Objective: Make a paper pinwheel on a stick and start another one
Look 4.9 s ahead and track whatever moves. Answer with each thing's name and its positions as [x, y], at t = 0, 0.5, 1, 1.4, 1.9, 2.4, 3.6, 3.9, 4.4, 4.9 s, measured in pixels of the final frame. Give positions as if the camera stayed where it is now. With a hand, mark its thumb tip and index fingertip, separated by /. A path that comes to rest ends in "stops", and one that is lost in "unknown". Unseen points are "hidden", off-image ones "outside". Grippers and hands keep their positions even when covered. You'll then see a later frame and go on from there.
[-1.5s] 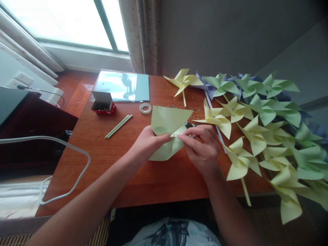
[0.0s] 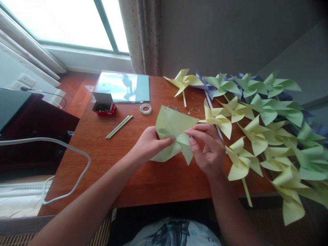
light green paper pinwheel: [173, 135] [179, 149] [173, 145] [174, 145] [173, 145] [172, 144] [177, 137] [179, 141] [180, 142] [181, 145]
left hand: [177, 140]/[177, 138] [177, 153]/[176, 156] [177, 146]/[177, 145] [177, 146]/[177, 144] [177, 148]/[177, 144] [179, 146]/[177, 142] [178, 139]/[177, 134] [181, 143]/[179, 140] [182, 144]/[179, 142] [182, 150]/[182, 145]
right hand: [192, 137]/[185, 133] [191, 132]/[189, 124] [185, 140]/[177, 145] [185, 140]/[177, 145] [184, 141]/[176, 145] [181, 144]/[178, 145] [187, 136]/[188, 134] [183, 143]/[184, 143] [182, 144]/[185, 145] [182, 149]/[183, 142]

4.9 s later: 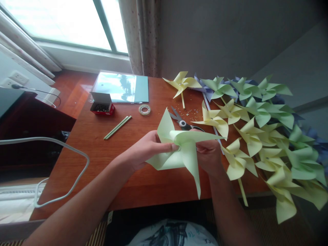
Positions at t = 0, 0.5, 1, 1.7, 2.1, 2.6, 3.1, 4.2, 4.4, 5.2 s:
light green paper pinwheel: [180, 146] [180, 145] [180, 142] [172, 131] [171, 130] [173, 131] [174, 132] [177, 138] [177, 139] [188, 135]
left hand: [182, 151]/[181, 146] [182, 149]/[181, 144] [181, 146]/[180, 143] [174, 132]/[171, 131] [172, 133]/[167, 138] [174, 136]/[169, 140] [176, 137]/[171, 142] [179, 142]/[175, 145] [179, 143]/[176, 145] [140, 112]/[140, 113]
right hand: [181, 150]/[183, 143] [182, 145]/[184, 146] [182, 143]/[183, 145] [195, 129]/[195, 129] [181, 137]/[180, 137] [180, 136]/[180, 137] [179, 135]/[180, 138] [180, 142]/[183, 137] [179, 145]/[182, 139] [190, 137]/[193, 131]

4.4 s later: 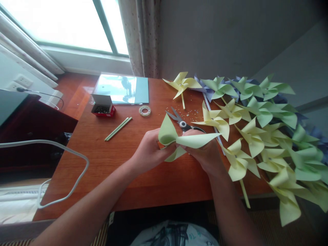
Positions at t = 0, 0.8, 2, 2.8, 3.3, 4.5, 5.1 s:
light green paper pinwheel: [177, 140] [188, 135] [190, 150] [192, 157] [186, 160] [182, 156] [181, 157]
left hand: [179, 144]/[177, 146] [140, 113]/[140, 114] [122, 115]/[121, 114] [175, 131]/[173, 129] [177, 134]/[176, 133] [180, 135]/[177, 136] [180, 135]/[177, 136]
right hand: [179, 146]/[182, 140] [190, 138]/[193, 132] [190, 156]/[194, 148] [196, 157]/[195, 153] [187, 156]/[182, 155] [184, 152]/[181, 151] [185, 153]/[180, 153]

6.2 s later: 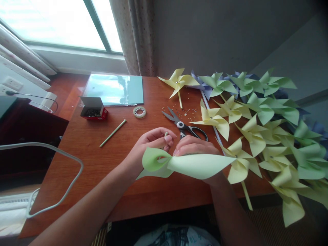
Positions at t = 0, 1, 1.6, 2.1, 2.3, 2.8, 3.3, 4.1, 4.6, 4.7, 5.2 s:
light green paper stick: [166, 141] [165, 141] [164, 141] [167, 142] [169, 141] [170, 142] [174, 144] [177, 150] stops
left hand: [175, 137]/[175, 139] [167, 131]/[177, 136] [169, 133]/[176, 136] [172, 134]/[179, 138] [175, 138]/[181, 137] [173, 137]/[173, 141] [174, 142]/[174, 145] [178, 150]/[176, 152] stops
right hand: [179, 160]/[175, 161] [179, 161]/[176, 161] [179, 160]/[175, 162] [181, 161]/[176, 161] [185, 157]/[177, 157] [180, 155]/[178, 154] [181, 154]/[179, 154] [191, 156]/[181, 156] [189, 155]/[179, 157] stops

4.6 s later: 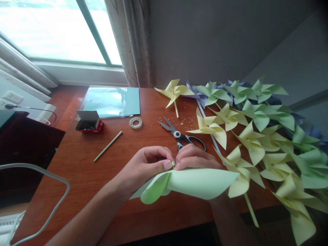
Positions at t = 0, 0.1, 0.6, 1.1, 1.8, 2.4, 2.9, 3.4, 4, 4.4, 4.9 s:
light green paper pinwheel: [177, 182] [177, 181] [178, 182] [177, 182] [176, 180] [176, 181] [176, 185] [179, 187] [177, 187] [175, 192] [176, 195]
light green paper stick: [173, 165] [173, 165] [172, 166] [172, 165] [172, 165] [172, 167] [173, 171] [173, 168] [172, 170] [171, 175] [172, 178]
left hand: [175, 165]/[173, 167] [175, 166]/[173, 167] [175, 165]/[173, 167] [175, 166]/[173, 168] [173, 166]/[172, 167] [173, 169]/[173, 169] [175, 175]/[172, 175] [174, 171]/[174, 172] [173, 172]/[172, 174] [174, 177]/[170, 178] [175, 181]/[170, 181]
right hand: [184, 171]/[174, 173] [183, 171]/[174, 174] [183, 172]/[175, 175] [182, 172]/[176, 174] [176, 175]/[173, 174] [176, 174]/[175, 176] [174, 178]/[175, 180] [181, 174]/[175, 177] [181, 175]/[174, 178] [179, 179]/[173, 183] [179, 179]/[173, 185]

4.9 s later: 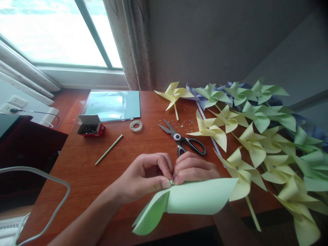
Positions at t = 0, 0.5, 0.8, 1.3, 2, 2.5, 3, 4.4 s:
light green paper pinwheel: [176, 200] [176, 201] [176, 199] [176, 197] [175, 197] [175, 197] [174, 202] [179, 188]
light green paper stick: [172, 182] [172, 183] [173, 181] [172, 178] [171, 178] [170, 180] [171, 185] [173, 172]
left hand: [174, 186]/[170, 186] [174, 189]/[170, 188] [173, 185]/[171, 185] [173, 178]/[173, 180] [172, 178]/[172, 181] [172, 181]/[169, 180] [172, 188]/[168, 187] [171, 174]/[172, 176]
right hand: [179, 183]/[173, 190] [177, 186]/[174, 191] [180, 184]/[174, 187] [178, 184]/[173, 184] [177, 184]/[172, 186] [176, 184]/[171, 187] [178, 189]/[172, 194] [182, 175]/[178, 180]

